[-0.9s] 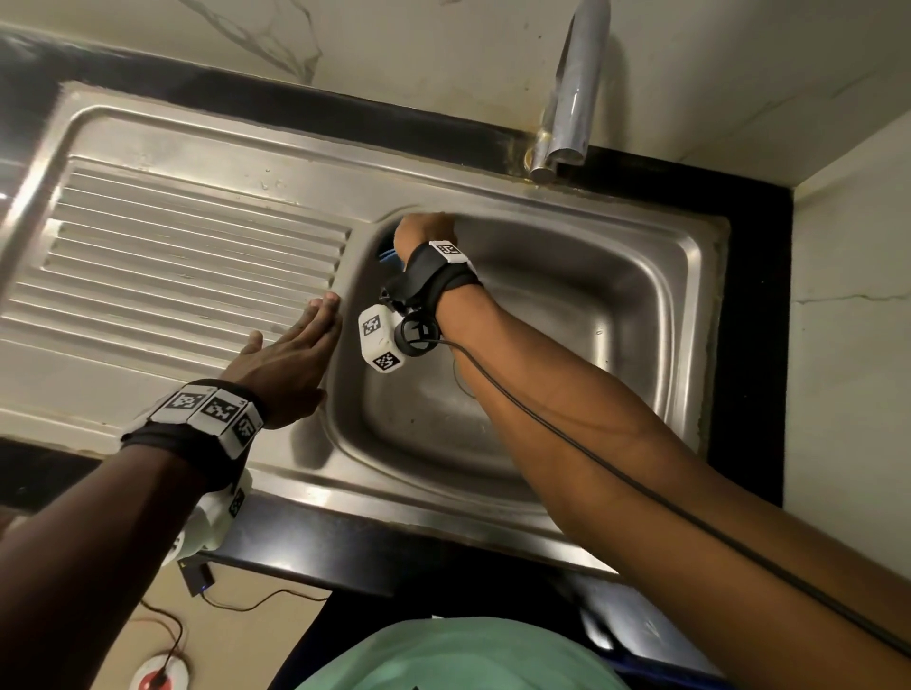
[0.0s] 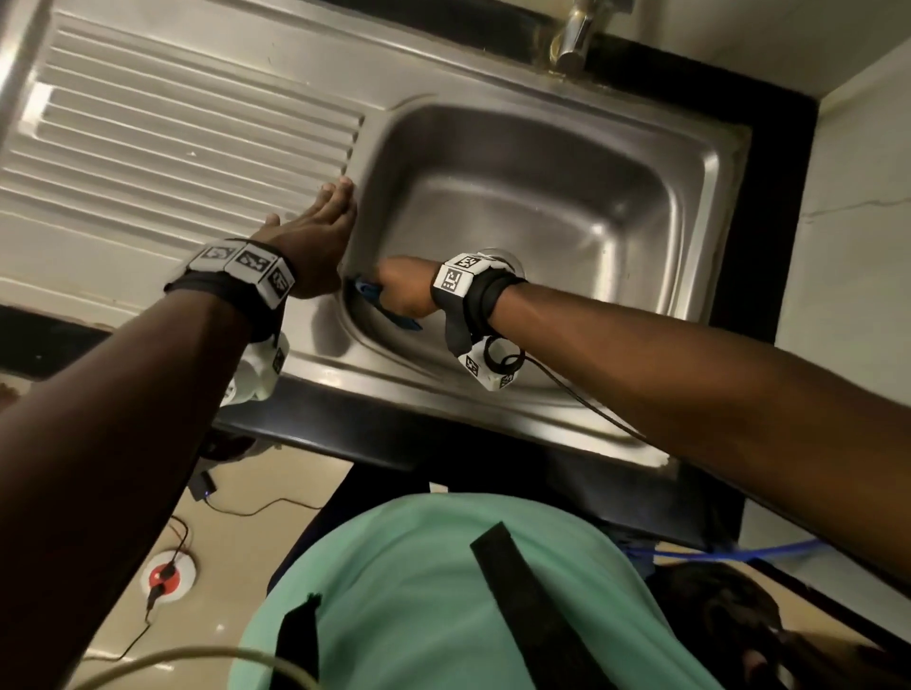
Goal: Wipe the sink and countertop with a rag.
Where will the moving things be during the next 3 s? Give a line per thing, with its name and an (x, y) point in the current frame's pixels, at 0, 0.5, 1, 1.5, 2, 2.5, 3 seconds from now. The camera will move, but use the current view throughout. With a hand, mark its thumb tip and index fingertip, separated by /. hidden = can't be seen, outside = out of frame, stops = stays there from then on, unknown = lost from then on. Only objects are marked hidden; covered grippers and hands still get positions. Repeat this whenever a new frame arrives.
blue rag: (379, 300) (481, 372) (567, 387) (619, 299) (648, 239) (636, 340) (675, 379)
left hand: (331, 287)/(350, 202) (339, 285)/(351, 199) (337, 288)/(350, 200) (335, 290)/(350, 201) (333, 290)/(350, 201) (338, 286)/(356, 196) (410, 318)/(411, 252)
right hand: (387, 296)/(390, 303) (515, 371)/(515, 378) (574, 378)/(597, 376) (617, 303)/(634, 283) (670, 296)/(662, 297) (624, 385)/(616, 382) (667, 414)/(672, 380)

